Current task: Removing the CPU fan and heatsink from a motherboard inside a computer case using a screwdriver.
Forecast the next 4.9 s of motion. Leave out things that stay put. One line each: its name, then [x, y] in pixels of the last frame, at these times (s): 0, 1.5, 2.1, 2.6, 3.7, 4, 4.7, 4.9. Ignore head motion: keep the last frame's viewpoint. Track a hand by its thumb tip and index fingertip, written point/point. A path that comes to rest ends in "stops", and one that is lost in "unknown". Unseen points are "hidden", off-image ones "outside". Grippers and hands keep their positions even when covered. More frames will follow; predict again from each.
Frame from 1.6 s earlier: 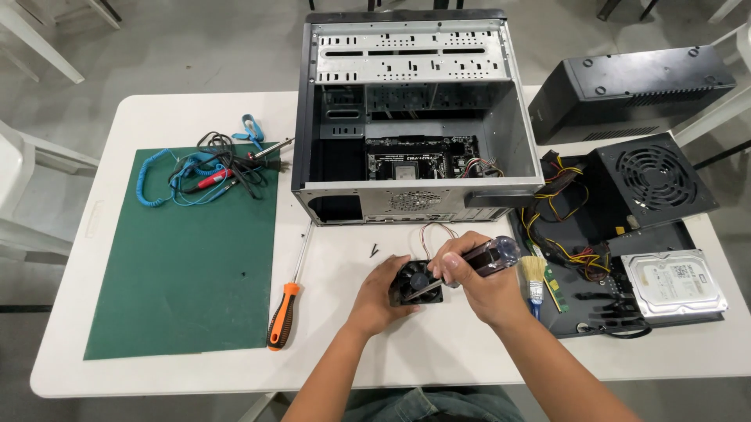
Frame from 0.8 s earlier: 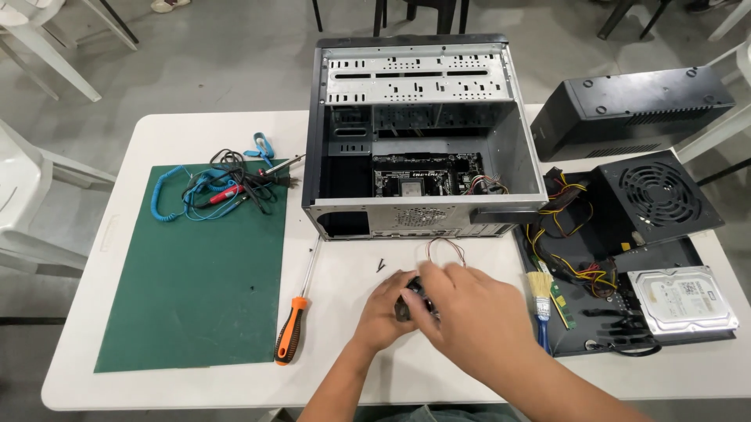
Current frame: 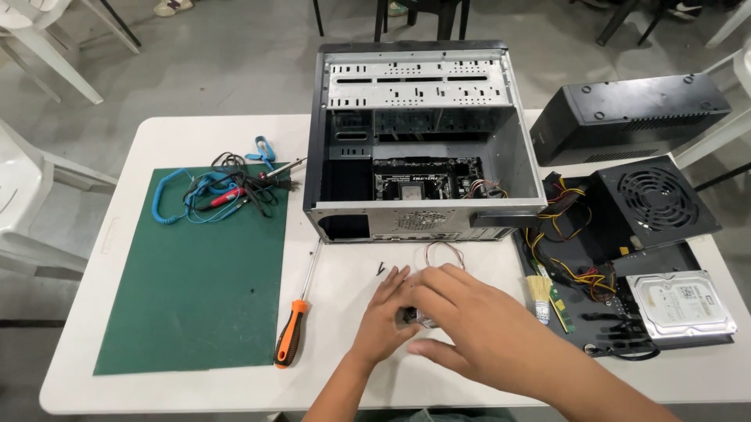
screwdriver with dark translucent handle: [425, 316] [438, 298] [442, 297] [444, 306] [474, 291] [463, 290] [461, 294] [457, 299]
left hand: [425, 323]/[417, 279] [421, 326]/[416, 305] [421, 322]/[407, 317] [418, 329]/[410, 319] [399, 317]/[400, 287] [411, 340]/[409, 269] [417, 333]/[410, 267] [416, 333]/[408, 270]
right hand: [411, 349]/[406, 318] [405, 303]/[409, 292] [406, 313]/[410, 298] [407, 313]/[407, 304] [441, 285]/[441, 287] [432, 282]/[435, 287] [428, 288]/[430, 292] [424, 295]/[425, 295]

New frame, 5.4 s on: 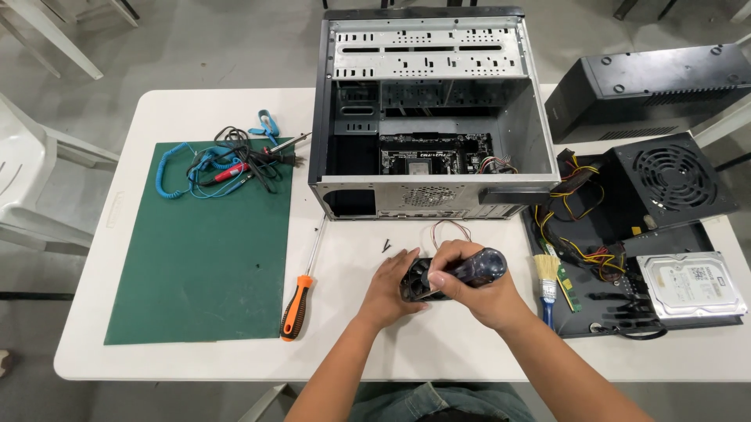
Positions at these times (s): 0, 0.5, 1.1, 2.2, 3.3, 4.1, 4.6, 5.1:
screwdriver with dark translucent handle: [465, 274] [439, 287] [442, 281] [529, 273] [497, 288] [507, 298] [499, 275] [514, 304]
small black CPU fan: [424, 280] [421, 280] [421, 281] [428, 279] [432, 279] [436, 281] stops
left hand: [424, 311]/[416, 250] [433, 303]/[422, 261] [432, 307]/[422, 255] [404, 277]/[380, 240] [451, 305]/[441, 255] [453, 306]/[445, 256] stops
right hand: [430, 275]/[431, 273] [417, 306]/[430, 277] [447, 296]/[439, 261] [600, 261]/[549, 233] [510, 291]/[506, 270] [483, 309]/[524, 287] [481, 288]/[504, 258] [494, 317]/[502, 302]

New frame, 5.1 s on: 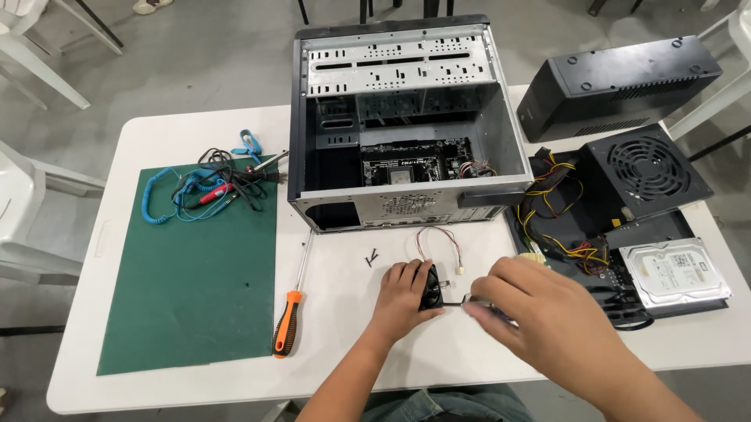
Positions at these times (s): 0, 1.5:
screwdriver with dark translucent handle: [483, 305] [528, 268]
small black CPU fan: [425, 288] [320, 283]
left hand: [444, 310]/[429, 262] [334, 285]/[311, 258]
right hand: [465, 319]/[473, 304] [577, 264]/[583, 244]

